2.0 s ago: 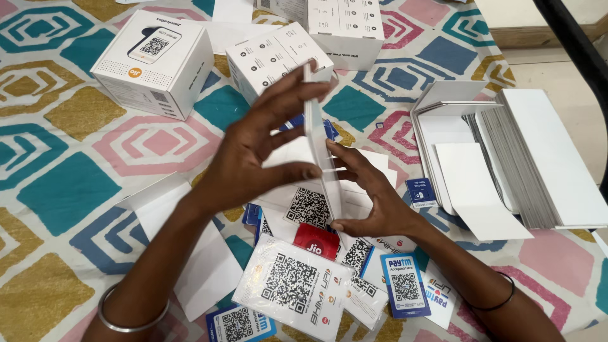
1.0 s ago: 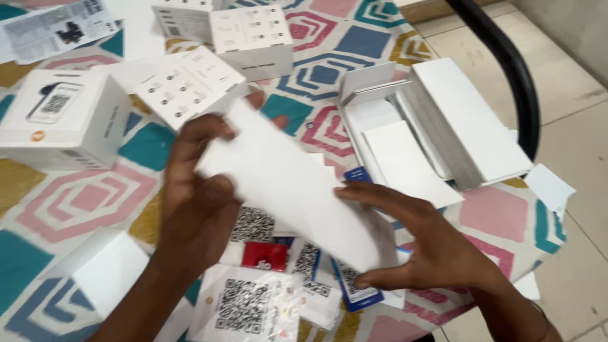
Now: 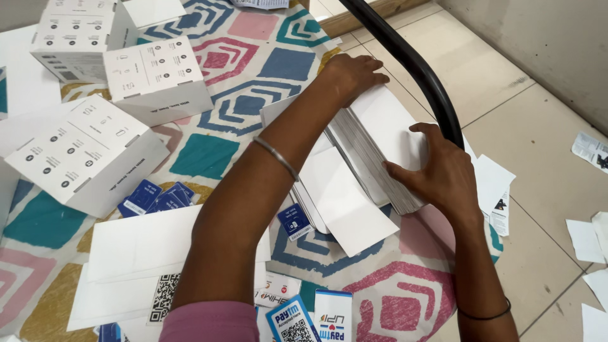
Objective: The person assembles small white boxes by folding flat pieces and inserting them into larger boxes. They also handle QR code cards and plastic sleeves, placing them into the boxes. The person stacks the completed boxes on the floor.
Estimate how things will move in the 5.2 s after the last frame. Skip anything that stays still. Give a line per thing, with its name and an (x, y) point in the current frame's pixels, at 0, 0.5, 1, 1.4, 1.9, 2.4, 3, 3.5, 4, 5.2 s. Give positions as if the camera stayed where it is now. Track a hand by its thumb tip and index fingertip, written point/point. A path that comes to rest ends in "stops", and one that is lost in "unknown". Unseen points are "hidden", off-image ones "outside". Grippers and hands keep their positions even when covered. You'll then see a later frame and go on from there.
flat white cardboard pieces: (394, 133) (392, 133) (392, 134) (392, 132) (363, 167) stops
flat white cardboard pieces: (161, 242) (161, 242) (161, 242) (161, 242) (161, 242) (164, 248) (187, 260) (164, 264) (160, 255) (71, 222)
left hand: (339, 95)/(385, 78) (353, 94)/(387, 84) (344, 100)/(388, 87) (357, 95)/(385, 88) (324, 155)/(353, 139) (138, 293)/(153, 211) (183, 315)/(191, 215) (130, 311)/(150, 215) (121, 281)/(125, 211) (49, 251)/outside
right hand: (386, 170)/(418, 133) (383, 173)/(420, 125) (386, 176)/(420, 134) (386, 172)/(418, 135) (343, 198)/(362, 148) (203, 282)/(179, 212) (230, 294)/(206, 224) (228, 292)/(205, 219) (232, 285)/(187, 213) (202, 268)/(172, 166)

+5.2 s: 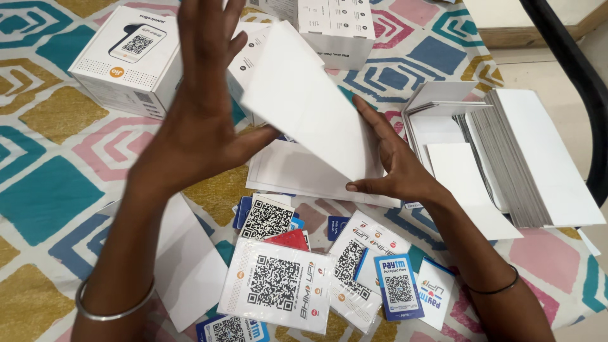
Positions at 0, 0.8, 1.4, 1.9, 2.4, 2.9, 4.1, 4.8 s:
flat white cardboard pieces: (313, 109) (320, 122) (321, 123) (318, 123) (323, 122) (347, 124) (567, 134) (556, 136)
left hand: (286, 126)/(217, 20) (318, 147)/(285, 32) (314, 149)/(303, 52) (313, 146)/(305, 59) (320, 143)/(313, 71) (309, 126)/(298, 68) (487, 73)/(498, 67) (484, 83)/(485, 94)
right hand: (349, 195)/(359, 99) (338, 218)/(330, 126) (340, 220)/(332, 124) (339, 221)/(332, 125) (342, 222)/(333, 126) (377, 231)/(373, 124) (543, 179)/(607, 151) (535, 181)/(599, 145)

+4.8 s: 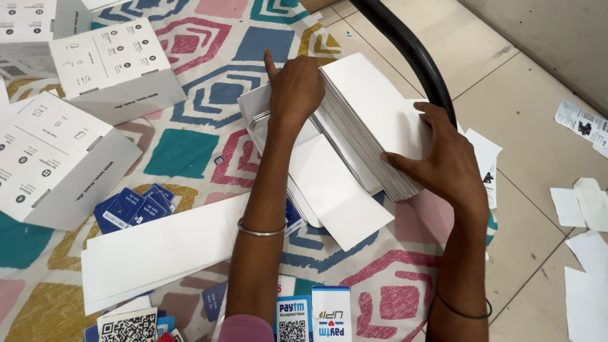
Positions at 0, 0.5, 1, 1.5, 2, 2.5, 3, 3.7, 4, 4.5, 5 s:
flat white cardboard pieces: (380, 114) (381, 114) (378, 111) (375, 133) stops
flat white cardboard pieces: (176, 249) (176, 249) (176, 249) (176, 249) (200, 228) (189, 231) (184, 228) (183, 225) (182, 226) (129, 197) (122, 212)
left hand: (309, 76)/(315, 87) (319, 73)/(316, 87) (324, 73)/(318, 82) (280, 157)/(273, 136) (138, 292)/(134, 227) (127, 291)/(136, 231) (105, 290)/(110, 224) (106, 282)/(113, 216) (106, 282)/(114, 217) outside outside
right hand: (381, 164)/(420, 107) (381, 165)/(418, 106) (384, 159)/(407, 119) (364, 150)/(391, 110) (227, 245)/(208, 196) (216, 272)/(190, 210) (222, 262)/(193, 209) (218, 267)/(188, 207) (207, 273)/(182, 209) (183, 266)/(144, 196) (179, 293)/(118, 228)

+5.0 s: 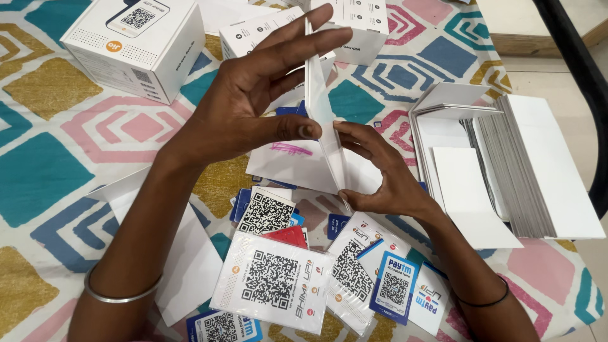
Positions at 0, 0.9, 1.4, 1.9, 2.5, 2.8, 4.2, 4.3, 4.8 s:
flat white cardboard pieces: (325, 119) (320, 109) (336, 108) (515, 120) (572, 145) (560, 150) (550, 151) (559, 159) (559, 159)
white cardboard piece with pink mark: (312, 166) (312, 166) (312, 166) (312, 166) (312, 166) (312, 166) (312, 166) (312, 166) (336, 167)
left hand: (316, 143)/(328, 49) (316, 106)/(315, 48) (273, 68)/(269, 39) (481, 19)/outside (529, 59)/(536, 42) (505, 74)/(506, 74) (513, 87)/(511, 87) (519, 103)/(523, 90) (326, 162)/(335, 132)
right hand: (342, 200)/(339, 126) (339, 209)/(335, 127) (405, 236)/(383, 142) (518, 241)/(534, 170) (552, 196)/outside (546, 200)/(600, 189) (537, 204)/(578, 193) (534, 201)/(582, 186) (409, 210)/(422, 160)

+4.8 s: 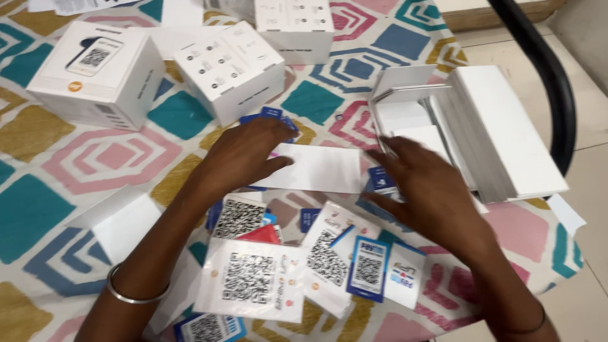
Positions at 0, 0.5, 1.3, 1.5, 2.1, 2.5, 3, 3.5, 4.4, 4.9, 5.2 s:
white cardboard piece with pink mark: (304, 167) (288, 169) (287, 175) (291, 172) (397, 159) (503, 118) (496, 126) (492, 122) (504, 142) stops
left hand: (288, 164)/(293, 134) (251, 197)/(265, 147) (248, 195)/(264, 151) (252, 192)/(264, 145) (338, 156)/(340, 128) (469, 78)/(467, 59) (446, 69)/(446, 65) (451, 75)/(448, 70) (261, 37)/(258, 15) (236, 27)/(227, 7) outside
right hand: (369, 198)/(374, 149) (312, 199)/(308, 149) (312, 205)/(309, 157) (322, 201)/(321, 153) (427, 208)/(443, 163) (509, 159)/(551, 135) (496, 154)/(539, 142) (488, 148)/(526, 135) (357, 113)/(354, 91) (280, 34)/(284, 17) outside

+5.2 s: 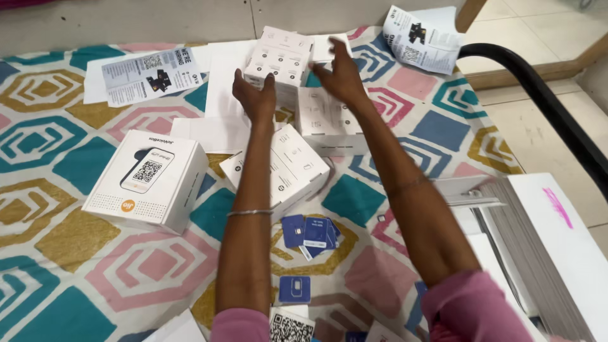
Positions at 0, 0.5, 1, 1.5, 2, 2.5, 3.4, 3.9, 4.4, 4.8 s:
white Jio box: (328, 119) (328, 119) (328, 119) (328, 119) (328, 119) (328, 119) (337, 147) (260, 302) (263, 314) (263, 314)
white Jio box: (280, 65) (282, 69) (320, 48) (388, 286) (380, 298) (397, 256) (392, 253) stops
white Jio box: (283, 171) (283, 171) (283, 171) (283, 171) (283, 171) (283, 171) (273, 215) outside outside outside
white Jio box: (147, 179) (147, 179) (147, 179) (147, 179) (147, 179) (147, 179) (147, 179) (147, 179) (151, 177) (171, 170)
bunch of blue SIM cards: (311, 234) (311, 234) (311, 234) (311, 234) (300, 263) outside outside stops
left hand: (275, 77)/(237, 70) (287, 86)/(247, 79) (268, 73)/(243, 57) (357, 331)/(346, 274) (321, 295)/(308, 231) outside/(304, 340) (283, 250)/(272, 177) outside/(181, 332) outside outside/(163, 338)
right hand: (312, 66)/(333, 39) (301, 52)/(330, 36) outside (430, 315)/(400, 248) (411, 338)/(354, 247) (411, 291)/(381, 208) (339, 173)/(307, 115) (290, 334)/(205, 285) (165, 231)/(145, 150) (160, 213)/(175, 131)

